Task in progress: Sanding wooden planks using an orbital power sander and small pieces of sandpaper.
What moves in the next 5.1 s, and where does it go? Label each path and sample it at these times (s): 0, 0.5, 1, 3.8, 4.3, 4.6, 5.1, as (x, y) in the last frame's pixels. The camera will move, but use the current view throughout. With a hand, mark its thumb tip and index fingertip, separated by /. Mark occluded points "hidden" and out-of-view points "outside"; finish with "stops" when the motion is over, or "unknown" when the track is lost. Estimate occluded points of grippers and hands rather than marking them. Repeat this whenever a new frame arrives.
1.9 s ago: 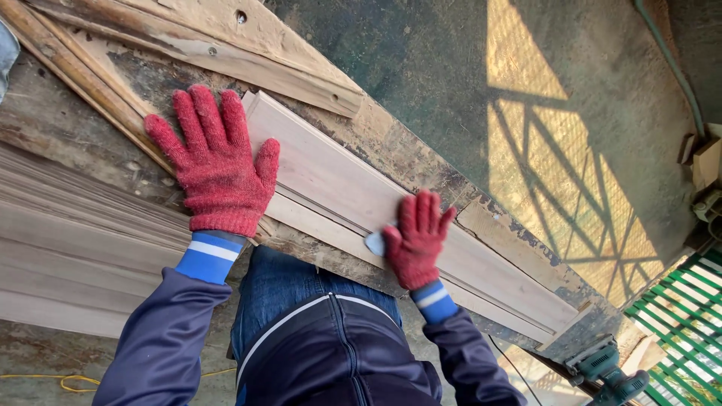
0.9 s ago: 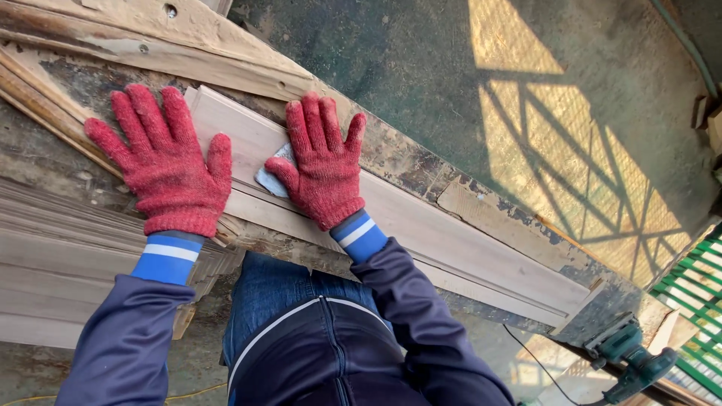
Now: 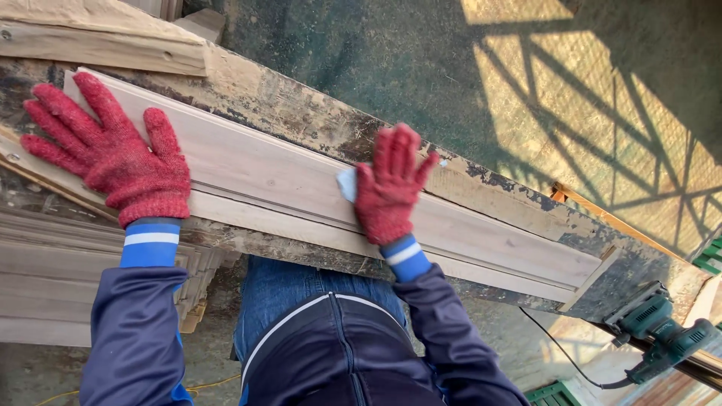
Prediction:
small pale blue sandpaper piece: (350, 184) (293, 167) (368, 185) hidden hidden (292, 223) outside
left hand: (162, 106)/(83, 72) (176, 114)/(102, 81) (172, 112)/(101, 80) unknown
right hand: (356, 162)/(383, 131) (303, 143)/(321, 104) (377, 170)/(401, 140) (378, 219)/(376, 180) (170, 160)/(146, 104) (289, 211)/(300, 170) outside

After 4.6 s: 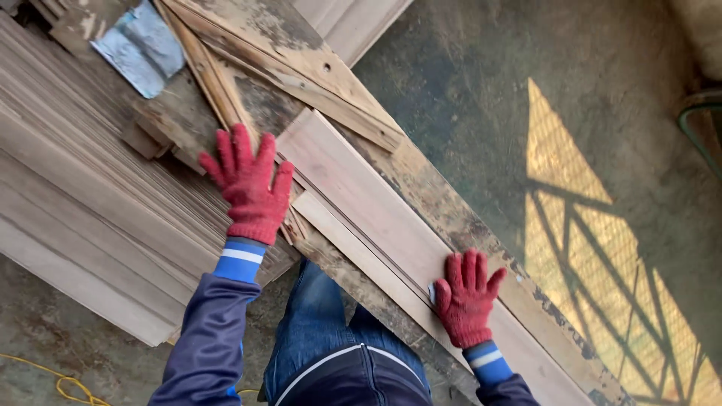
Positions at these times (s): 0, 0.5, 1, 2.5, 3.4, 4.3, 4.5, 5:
small pale blue sandpaper piece: (433, 293) (267, 143) hidden hidden (325, 203) (279, 119) (343, 212) (272, 157)
left hand: (290, 166)/(269, 137) (274, 163)/(253, 130) (260, 153)/(244, 128) (256, 150)/(242, 127) (254, 153)/(238, 131) (266, 157)/(247, 133) (260, 153)/(241, 130) (265, 153)/(252, 131)
right hand: (437, 283)/(453, 256) (265, 123)/(274, 82) (259, 122)/(268, 83) (278, 136)/(289, 98) (329, 188)/(345, 157) (284, 99)/(292, 58) (348, 198)/(358, 166) (274, 142)/(285, 102)

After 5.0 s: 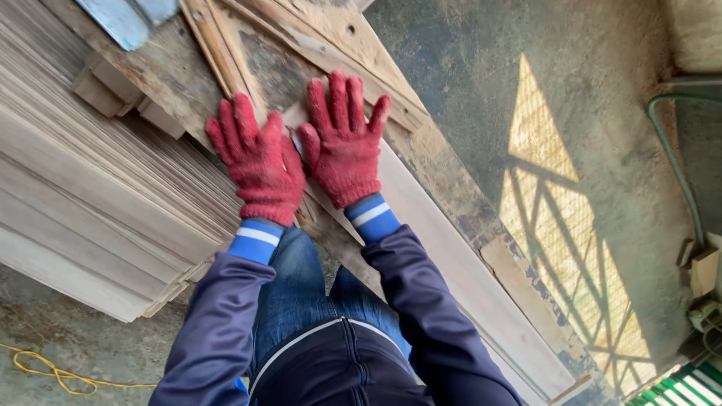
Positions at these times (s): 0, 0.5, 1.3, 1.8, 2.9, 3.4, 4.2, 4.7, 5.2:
small pale blue sandpaper piece: (297, 141) (458, 304) (434, 263) (474, 297) (497, 333) (517, 360) (518, 348) (524, 339) hidden
left hand: (290, 136)/(279, 112) (380, 180)/(360, 147) (391, 175)/(367, 139) (392, 168)/(374, 133) (456, 246)/(462, 231) (461, 259)/(478, 250) (469, 272)/(481, 258) (468, 268)/(473, 249) (501, 276)/(516, 259)
right hand: (299, 124)/(316, 80) (462, 294)/(484, 269) (431, 245)/(459, 221) (477, 283)/(503, 267) (493, 318)/(525, 311) (519, 348)/(543, 344) (527, 348)/(541, 355) (527, 324)/(558, 343) (501, 321)/(533, 313)

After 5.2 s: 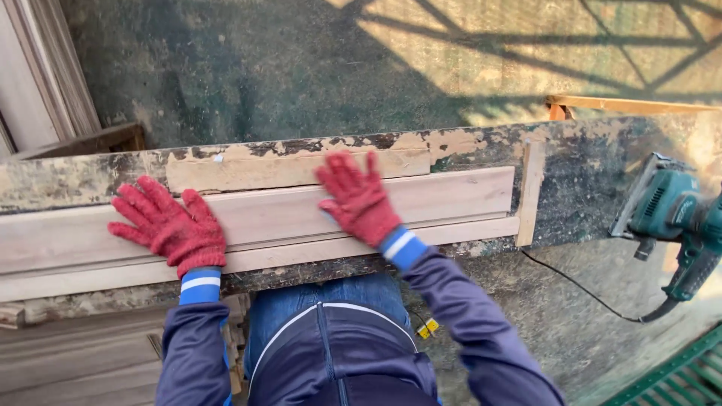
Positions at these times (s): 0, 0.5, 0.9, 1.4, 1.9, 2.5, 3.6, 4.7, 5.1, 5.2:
long pale wooden plank: (237, 221) (237, 221) (237, 221) (237, 221) (237, 221) (237, 221) (261, 161) hidden hidden hidden
small pale blue sandpaper piece: hidden hidden hidden (420, 201) (362, 190) (294, 209) (417, 246) (377, 241) (380, 245) (380, 250)
left hand: (191, 190)/(138, 175) (183, 184)/(131, 169) (188, 182)/(139, 165) (184, 177)/(141, 160) (173, 179)/(130, 154) (173, 240)/(119, 187) (186, 224)/(163, 167) unknown
right hand: (316, 205)/(315, 165) (272, 211)/(251, 182) (346, 211)/(334, 180) (419, 187)/(435, 153) (357, 176)/(376, 140) (289, 197)/(321, 161) (435, 232)/(442, 229) (395, 219)/(402, 214) (406, 221)/(392, 215) (405, 217)/(386, 212)

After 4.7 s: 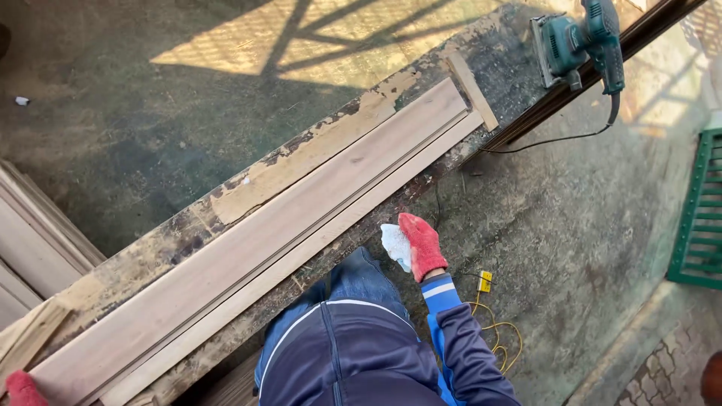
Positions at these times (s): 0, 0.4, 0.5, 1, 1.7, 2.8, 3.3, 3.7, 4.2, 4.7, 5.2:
long pale wooden plank: hidden hidden hidden (254, 284) (365, 138) hidden (176, 290) (262, 275) (270, 308) (295, 301) (292, 255)
small pale blue sandpaper piece: (396, 245) (400, 245) (402, 247) (355, 234) (444, 83) hidden (224, 292) (254, 293) (292, 298) (295, 303) (278, 268)
right hand: (399, 219)/(403, 214) (408, 212)/(395, 217) (405, 209)/(389, 216) (361, 194)/(349, 211) (468, 19)/(451, 40) unknown

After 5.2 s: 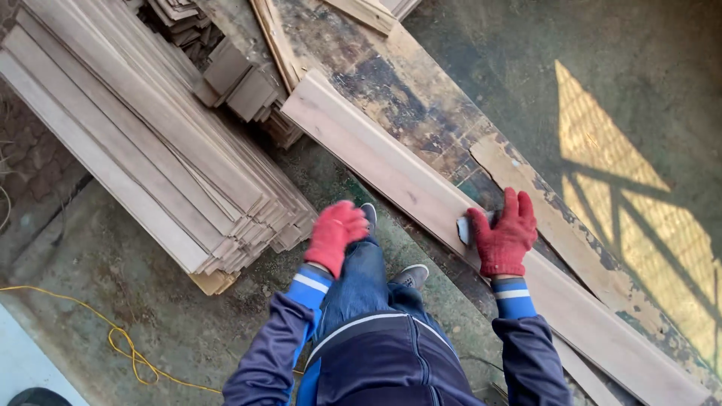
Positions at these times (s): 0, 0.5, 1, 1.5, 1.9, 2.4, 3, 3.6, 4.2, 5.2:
long pale wooden plank: (474, 237) (422, 204) (387, 164) (384, 167) (381, 167) (386, 169) (377, 156) (398, 166) (406, 177) (455, 205)
left hand: (345, 209)/(346, 204) (286, 120)/(282, 125) (282, 113)/(280, 122) (282, 114)/(279, 124) (285, 114)/(282, 126) (287, 117)/(286, 129) (280, 107)/(275, 119) (284, 110)/(278, 122) (281, 107)/(275, 118) (401, 130)/(399, 102)
right hand: (468, 211)/(507, 190) (381, 189)/(415, 160) (330, 159)/(360, 135) (310, 153)/(340, 132) (270, 126)/(297, 100) (261, 118)/(289, 90) (327, 175)/(359, 151) (304, 148)/(330, 123) (296, 141)/(319, 114) (393, 207)/(418, 175)

